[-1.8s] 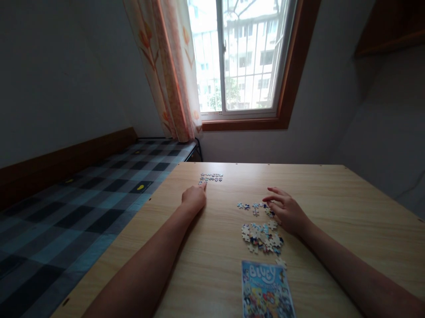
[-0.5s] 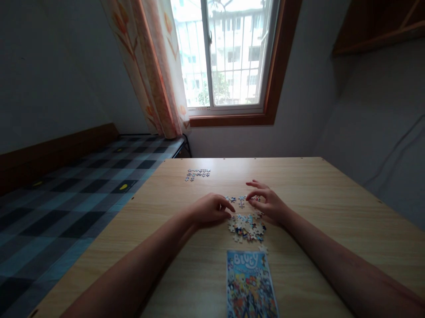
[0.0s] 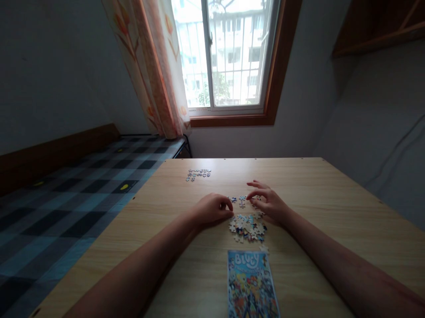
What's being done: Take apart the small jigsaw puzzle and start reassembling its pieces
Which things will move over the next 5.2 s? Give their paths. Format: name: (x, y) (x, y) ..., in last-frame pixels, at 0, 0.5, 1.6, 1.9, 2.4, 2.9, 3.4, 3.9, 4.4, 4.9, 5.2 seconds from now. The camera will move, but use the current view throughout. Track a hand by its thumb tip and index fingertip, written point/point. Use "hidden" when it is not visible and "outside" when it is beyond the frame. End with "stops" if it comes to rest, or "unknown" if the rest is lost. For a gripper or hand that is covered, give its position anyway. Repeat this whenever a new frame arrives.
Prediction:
small blue jigsaw piece: hidden (226, 211) (201, 186) (200, 185) (198, 184) (197, 183) (199, 181) stops
left hand: (232, 214)/(232, 213) (225, 205)/(227, 206) (197, 188)/(198, 188) (207, 193)/(204, 193) (209, 193)/(205, 190) (203, 192)/(197, 186) (205, 190)/(201, 186) (203, 188)/(198, 183) stops

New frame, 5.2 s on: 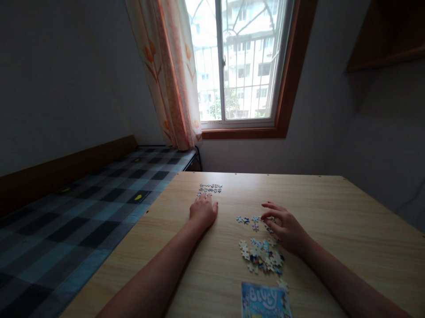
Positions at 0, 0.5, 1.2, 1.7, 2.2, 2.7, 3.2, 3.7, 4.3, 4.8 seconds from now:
left hand: (215, 203)/(210, 198) (216, 202)/(210, 197) (235, 221)/(225, 225) (238, 230)/(235, 227) (239, 233)/(240, 228) (238, 229)/(236, 227) (237, 226)/(239, 222) (237, 227)/(238, 227) (236, 229)/(236, 225) (239, 229)/(241, 229)
right hand: (267, 220)/(262, 222) (267, 220)/(262, 222) (267, 222)/(261, 220) (267, 222)/(261, 221) (265, 226)/(260, 227) (269, 215)/(265, 215) (269, 218)/(264, 219) (277, 237)/(271, 238) (280, 228)/(270, 227) (289, 243)/(278, 235)

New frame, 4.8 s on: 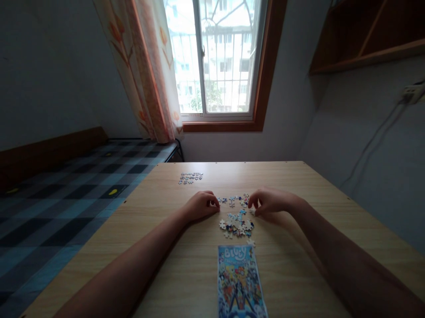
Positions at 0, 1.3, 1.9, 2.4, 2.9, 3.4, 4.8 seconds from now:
small multicolored jigsaw piece: hidden hidden (217, 193) (206, 192) (197, 191) (195, 184) (195, 182)
left hand: (217, 209)/(219, 210) (222, 200)/(222, 197) (214, 195)/(215, 196) (196, 191)/(194, 195) (200, 198)/(196, 194) (199, 192)/(194, 186) (200, 191)/(195, 187)
right hand: (257, 215)/(250, 211) (235, 195)/(234, 190) (232, 195)/(230, 195) (255, 188)/(251, 186) (255, 189)/(251, 188) (253, 191)/(249, 191) (253, 192)/(249, 192)

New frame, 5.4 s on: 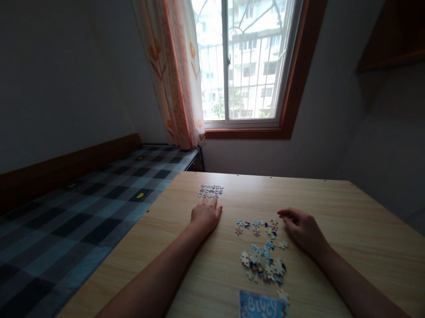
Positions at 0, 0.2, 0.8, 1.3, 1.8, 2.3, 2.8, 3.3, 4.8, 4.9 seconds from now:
cream-backed jigsaw piece: (245, 257) (245, 257) (245, 257) (245, 257) (245, 257) (249, 259) (245, 242) stops
left hand: (220, 206)/(216, 199) (220, 206)/(216, 199) (226, 206)/(221, 207) (245, 250)/(242, 244) (242, 252)/(243, 249) (244, 260)/(251, 255) (239, 245)/(238, 240) (232, 241)/(236, 238) (244, 237)/(238, 234) (244, 234)/(238, 233)
right hand: (284, 217)/(277, 215) (284, 217)/(277, 215) (284, 215)/(278, 214) (285, 216)/(278, 214) (285, 216)/(278, 214) (284, 217)/(277, 214) (278, 217)/(270, 215) (256, 263)/(250, 265) (257, 244)/(255, 245) (253, 248)/(251, 251)

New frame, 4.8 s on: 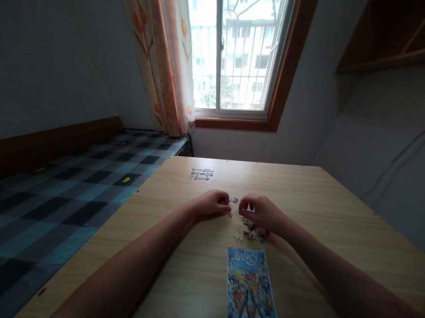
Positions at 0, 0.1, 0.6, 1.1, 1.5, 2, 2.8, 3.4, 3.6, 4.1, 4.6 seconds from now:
small pale jigsaw piece: (240, 215) (238, 217) (233, 224) (225, 208) (220, 198) (215, 188) (213, 181) (211, 178) stops
left hand: (231, 210)/(226, 208) (232, 207)/(226, 207) (233, 222)/(222, 215) (214, 196)/(206, 199) (217, 193)/(211, 194) (211, 189)/(209, 194) (214, 190)/(213, 187) (212, 188)/(211, 182) stops
right hand: (242, 214)/(240, 215) (239, 218)/(237, 220) (261, 189)/(256, 189) (266, 191)/(262, 190) (266, 192)/(261, 191) (265, 192)/(260, 191) (262, 194)/(257, 193) stops

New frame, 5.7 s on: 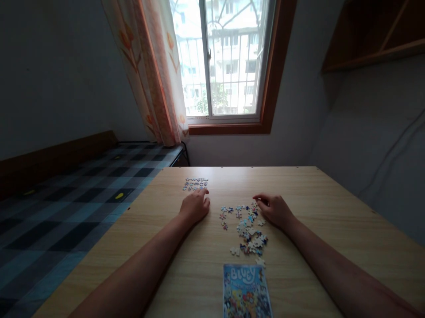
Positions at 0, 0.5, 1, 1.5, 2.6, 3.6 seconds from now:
left hand: (207, 199)/(208, 195) (220, 214)/(214, 214) (212, 212)/(218, 210) (215, 214)/(224, 218) (221, 214)/(228, 214) (222, 217)/(232, 212)
right hand: (258, 201)/(253, 201) (260, 202)/(253, 202) (264, 205)/(253, 208) (261, 208)/(253, 211) (250, 217)/(240, 219) (261, 193)/(253, 206)

